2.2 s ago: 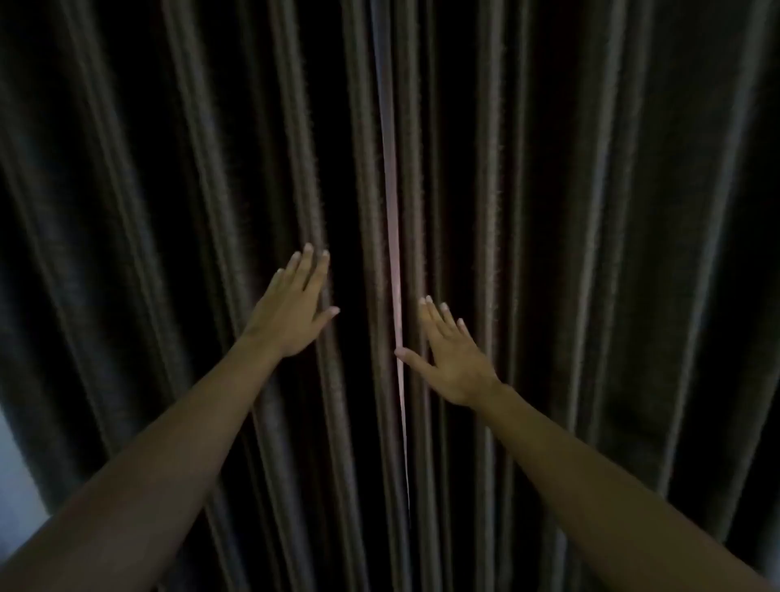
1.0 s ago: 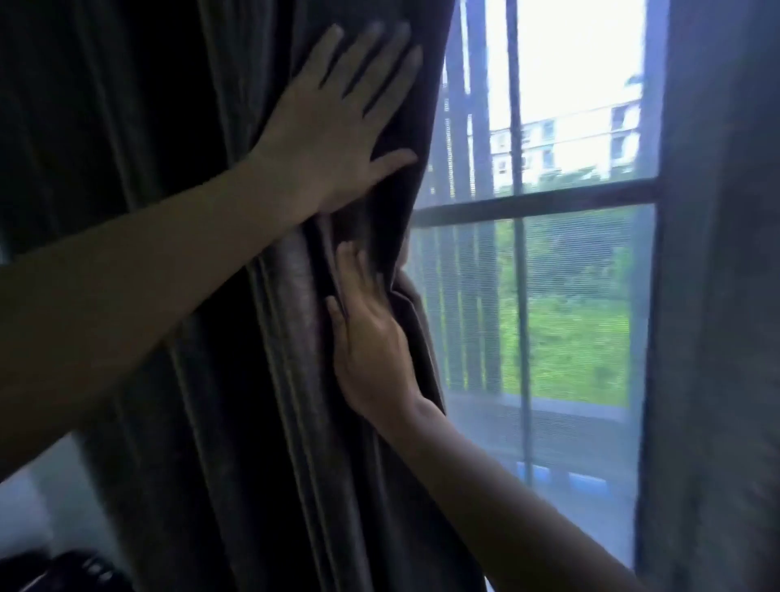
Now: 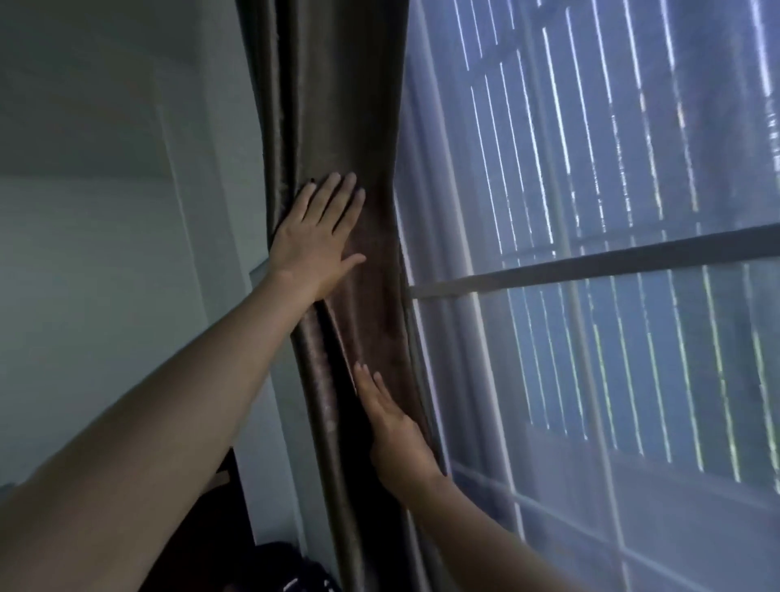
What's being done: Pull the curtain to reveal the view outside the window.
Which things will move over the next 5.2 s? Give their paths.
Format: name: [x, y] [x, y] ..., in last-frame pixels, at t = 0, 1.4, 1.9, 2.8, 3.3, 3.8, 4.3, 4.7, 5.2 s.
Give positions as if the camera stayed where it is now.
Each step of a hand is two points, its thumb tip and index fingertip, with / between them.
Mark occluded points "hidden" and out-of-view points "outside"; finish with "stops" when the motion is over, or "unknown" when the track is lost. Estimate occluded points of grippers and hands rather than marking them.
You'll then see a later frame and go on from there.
brown curtain panel: [353, 293] [301, 291] hidden hidden hidden hidden hidden hidden hidden
left hand: [367, 250]/[360, 183] [456, 191]/[420, 121] unknown
right hand: [392, 435]/[363, 361] [532, 407]/[514, 323] unknown

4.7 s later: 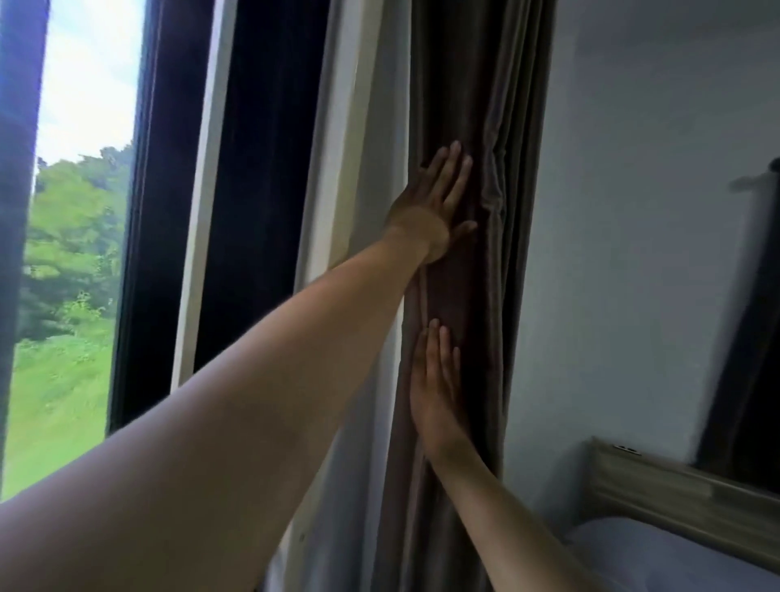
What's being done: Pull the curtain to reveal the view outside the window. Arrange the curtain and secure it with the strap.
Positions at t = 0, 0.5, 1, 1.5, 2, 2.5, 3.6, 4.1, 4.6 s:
brown curtain panel: [463, 293] [450, 331] [411, 339] outside [370, 511] [389, 455] outside outside outside
left hand: [475, 215]/[462, 156] [449, 226]/[442, 147] [416, 177]/[404, 75] unknown
right hand: [431, 367]/[432, 330] [386, 409]/[399, 356] [311, 515]/[319, 414] unknown

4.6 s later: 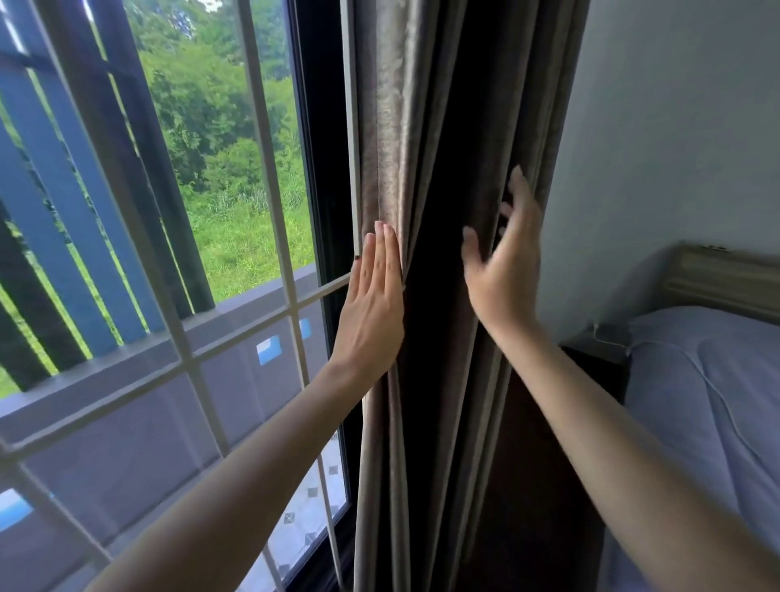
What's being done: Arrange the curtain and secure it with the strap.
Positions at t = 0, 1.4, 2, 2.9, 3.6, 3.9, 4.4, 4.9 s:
brown curtain panel: [439, 275] [447, 294] [442, 295] [442, 291] [444, 294] [444, 285] [450, 286] [456, 285]
left hand: [371, 300]/[378, 230] [432, 289]/[395, 235] [395, 287]/[390, 229] [401, 284]/[394, 229] [409, 287]/[397, 236] [404, 289]/[397, 237] [421, 282]/[404, 236] [431, 284]/[427, 235]
right hand: [475, 227]/[519, 180] [406, 418]/[405, 367] [480, 268]/[531, 231] [427, 387]/[430, 327] [364, 415]/[393, 349] [422, 353]/[445, 312] [486, 290]/[501, 254] [445, 373]/[455, 323]

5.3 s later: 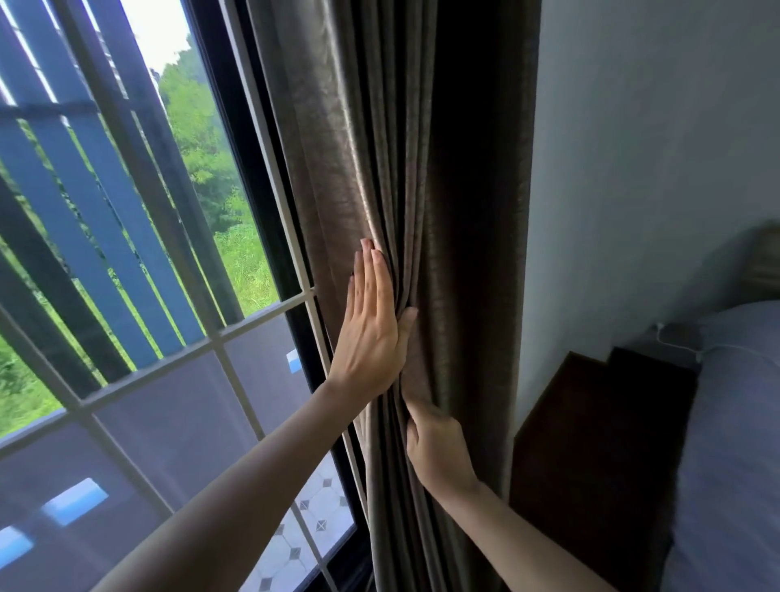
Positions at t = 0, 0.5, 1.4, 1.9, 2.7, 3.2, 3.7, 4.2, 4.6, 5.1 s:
brown curtain panel: [420, 287] [430, 291] [395, 285] [398, 280] [397, 297] [401, 313] [404, 306] [433, 300] [411, 304] [407, 310]
left hand: [410, 304]/[368, 250] [398, 321]/[386, 248] [407, 309]/[392, 248] [417, 311]/[393, 248] [416, 317]/[396, 252] [433, 323]/[400, 259] [406, 381]/[361, 321] [431, 358]/[415, 352] [424, 353]/[407, 351] [428, 352]/[398, 329]
right hand: [414, 412]/[398, 375] [470, 329]/[494, 289] [428, 380]/[433, 334] [409, 416]/[409, 373] [427, 405]/[429, 416] [430, 417]/[431, 432] [434, 413]/[433, 421] [420, 402]/[452, 369] [396, 398]/[411, 377] [411, 379]/[419, 368]

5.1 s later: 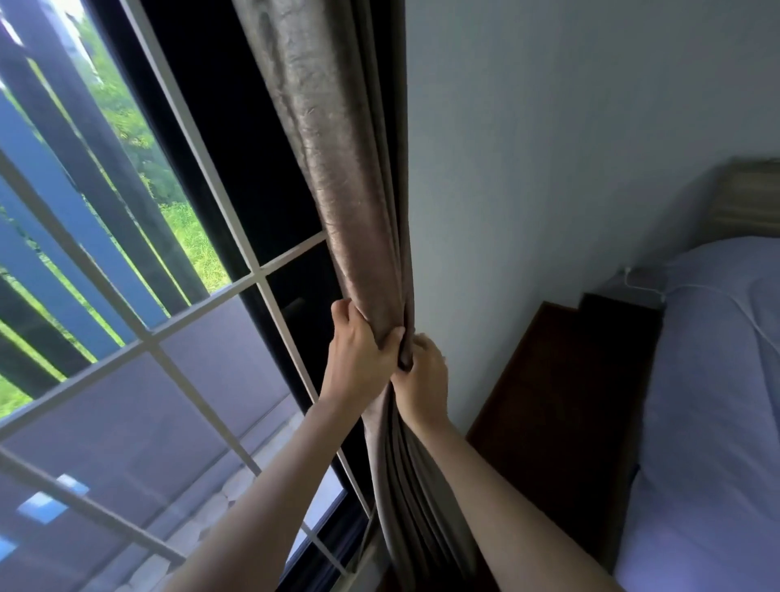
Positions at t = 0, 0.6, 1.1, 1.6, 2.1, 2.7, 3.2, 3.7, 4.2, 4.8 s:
brown curtain panel: [375, 281] [354, 279] [350, 288] [362, 280] [361, 273] [354, 272] [356, 276] [355, 276] [357, 277] [381, 286]
brown fabric tieback strap: hidden [411, 362] [427, 370] [463, 365] [487, 389] [380, 436] [376, 425] [377, 428] [333, 457] [357, 407]
left hand: [401, 326]/[367, 303] [377, 313]/[367, 307] [374, 315]/[368, 317] [387, 318]/[372, 315] [387, 320]/[369, 316] [379, 322]/[367, 318] [388, 323]/[376, 323] [387, 325]/[376, 318] [388, 322]/[377, 315] [347, 368]/[359, 362]
right hand: [385, 353]/[394, 341] [411, 362]/[401, 351] [422, 369]/[427, 367] [488, 384]/[471, 358] [495, 399]/[491, 393] [366, 407]/[371, 415] [386, 385]/[406, 372] [376, 388]/[386, 376] [350, 371]/[371, 341] [376, 362]/[396, 360]

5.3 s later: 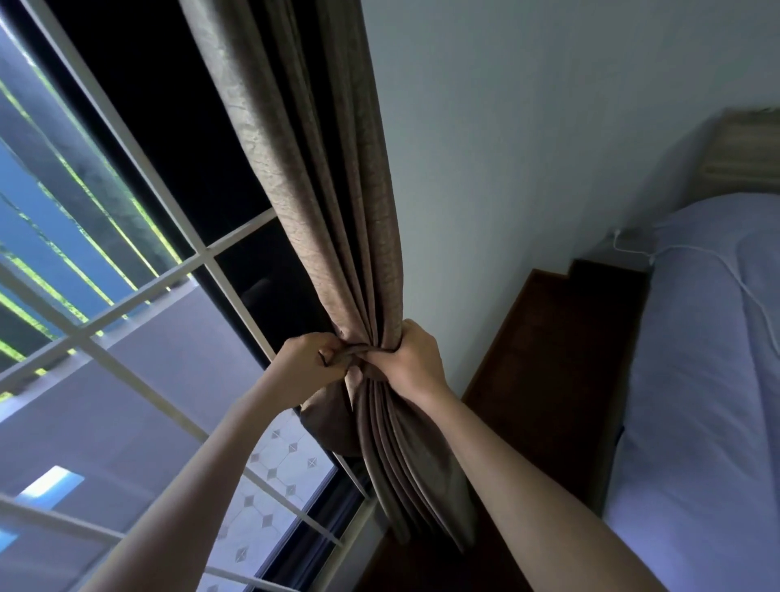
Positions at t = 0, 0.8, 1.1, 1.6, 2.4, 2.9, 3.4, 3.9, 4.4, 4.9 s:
brown curtain panel: [356, 269] [361, 268] [363, 260] [362, 256] [354, 263] [343, 260] [343, 261] [324, 258] [322, 252] [317, 251]
brown fabric tieback strap: [331, 397] [350, 340] [336, 336] [383, 352] [386, 349] [392, 299] [427, 334] [430, 325] [436, 322] [396, 309]
left hand: [348, 364]/[346, 359] [342, 344]/[337, 343] [369, 359]/[365, 335] [401, 338]/[385, 334] [391, 339]/[378, 334] [381, 342]/[365, 335] [383, 344]/[367, 327] [370, 350]/[351, 338] stops
right hand: [360, 347]/[384, 344] [369, 344]/[383, 333] [369, 347]/[380, 331] [422, 314]/[402, 322] [391, 331]/[388, 329] [403, 280]/[386, 278] [447, 351]/[409, 311] [385, 302]/[383, 305] [408, 312]/[396, 295] [413, 315]/[403, 294]

